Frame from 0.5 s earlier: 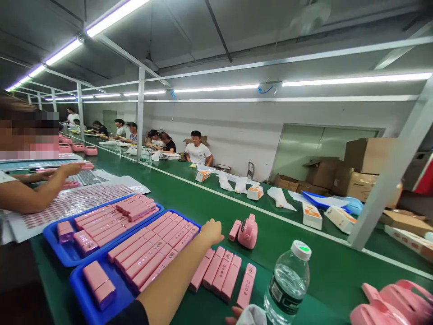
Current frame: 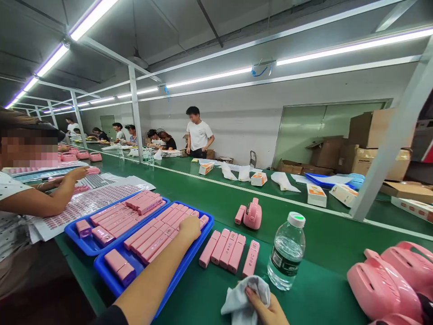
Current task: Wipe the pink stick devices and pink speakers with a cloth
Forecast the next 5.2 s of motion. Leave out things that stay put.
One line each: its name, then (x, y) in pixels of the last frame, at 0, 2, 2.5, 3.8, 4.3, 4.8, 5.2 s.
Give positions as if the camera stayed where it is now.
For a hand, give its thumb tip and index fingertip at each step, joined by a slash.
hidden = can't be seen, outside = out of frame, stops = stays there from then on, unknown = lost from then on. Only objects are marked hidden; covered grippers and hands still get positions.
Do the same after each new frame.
white cloth: (244, 301) hidden (286, 295) (287, 291) (282, 290) (277, 290) (273, 289)
pink stick device: (199, 225) (251, 290) (251, 290) (253, 300) (253, 298) (253, 296) (253, 294)
left hand: (205, 224)/(201, 219) (252, 262)/(271, 273) (251, 260)/(259, 284) (257, 294)/(258, 296) (306, 321)/outside (298, 303)/outside (250, 254)/(248, 275)

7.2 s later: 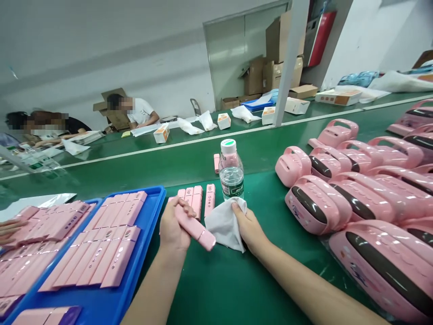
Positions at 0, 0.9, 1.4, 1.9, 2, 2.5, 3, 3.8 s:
white cloth: (226, 225) (217, 245) (229, 230) (251, 213) (254, 210) (236, 215) (241, 215) (229, 216)
pink stick device: (195, 227) (194, 211) (207, 212) (211, 227) (210, 228) (210, 232) (204, 229) (210, 235)
left hand: (184, 199)/(185, 209) (181, 205)/(177, 196) (208, 214)/(206, 206) (215, 235)/(221, 222) (215, 238)/(220, 225) (190, 209)/(222, 213) (204, 212)/(215, 233) (202, 210)/(223, 239)
right hand: (232, 201)/(225, 210) (220, 211)/(213, 215) (232, 198)/(226, 204) unknown

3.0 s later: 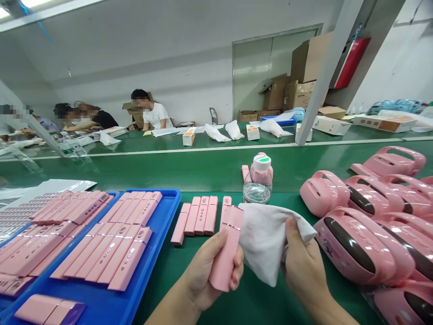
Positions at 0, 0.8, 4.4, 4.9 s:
white cloth: (267, 238) (256, 238) hidden hidden
pink stick device: (227, 247) (232, 258) (173, 170) (181, 182)
left hand: (228, 227)/(239, 254) (224, 224)/(247, 263) (186, 167)/(183, 168) (174, 178)/(172, 176)
right hand: (282, 221)/(265, 213) (249, 249)/(240, 223) unknown

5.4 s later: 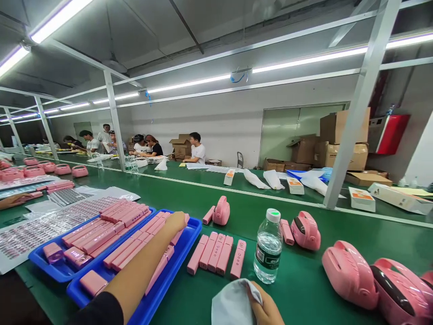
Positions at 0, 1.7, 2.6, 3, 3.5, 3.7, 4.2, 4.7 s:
white cloth: (233, 303) (243, 275) (347, 274) (364, 288) (283, 259) (239, 259) (278, 288) (276, 297)
pink stick device: (180, 229) (229, 298) (235, 283) (233, 281) (225, 282) (223, 281) (225, 281) (233, 287)
left hand: (191, 220)/(189, 217) (228, 248)/(246, 272) (226, 246)/(250, 272) (226, 250)/(239, 288) (217, 243)/(241, 274) (213, 242)/(242, 257) (225, 246)/(234, 288) (235, 253)/(244, 276)
right hand: (245, 293)/(238, 289) (254, 290)/(241, 288) (340, 241)/(343, 243) (351, 258)/(355, 264) (290, 246)/(291, 251) (237, 271)/(226, 248) (278, 285)/(276, 277) (276, 293)/(272, 280)

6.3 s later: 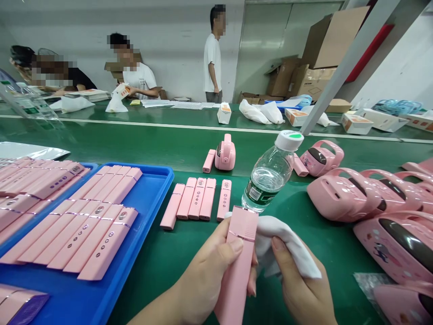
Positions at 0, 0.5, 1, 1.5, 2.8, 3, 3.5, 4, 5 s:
left hand: (245, 237)/(255, 237) (245, 240)/(256, 235) (244, 235)/(254, 237) (240, 232)/(253, 239) (244, 238)/(262, 236) (241, 232)/(261, 243) (243, 235)/(262, 225) (242, 233)/(256, 216) (241, 240)/(255, 216)

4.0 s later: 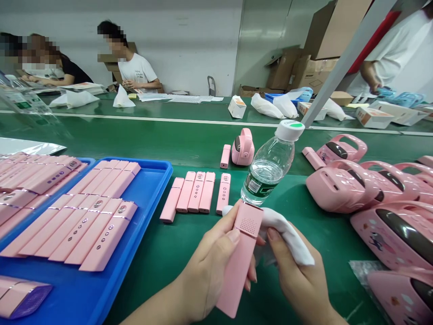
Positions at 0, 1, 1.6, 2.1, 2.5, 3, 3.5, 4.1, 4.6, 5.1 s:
pink stick device: (239, 259) (240, 259) (246, 258) (248, 259) (249, 262) (251, 265) (243, 264) (244, 265) stops
left hand: (241, 224)/(256, 207) (241, 230)/(255, 208) (247, 235)/(250, 201) (263, 257)/(253, 200) (254, 248)/(254, 203) (256, 241)/(253, 205) (248, 235)/(256, 204) (249, 239)/(252, 205) (246, 241)/(251, 204) (253, 239)/(253, 205)

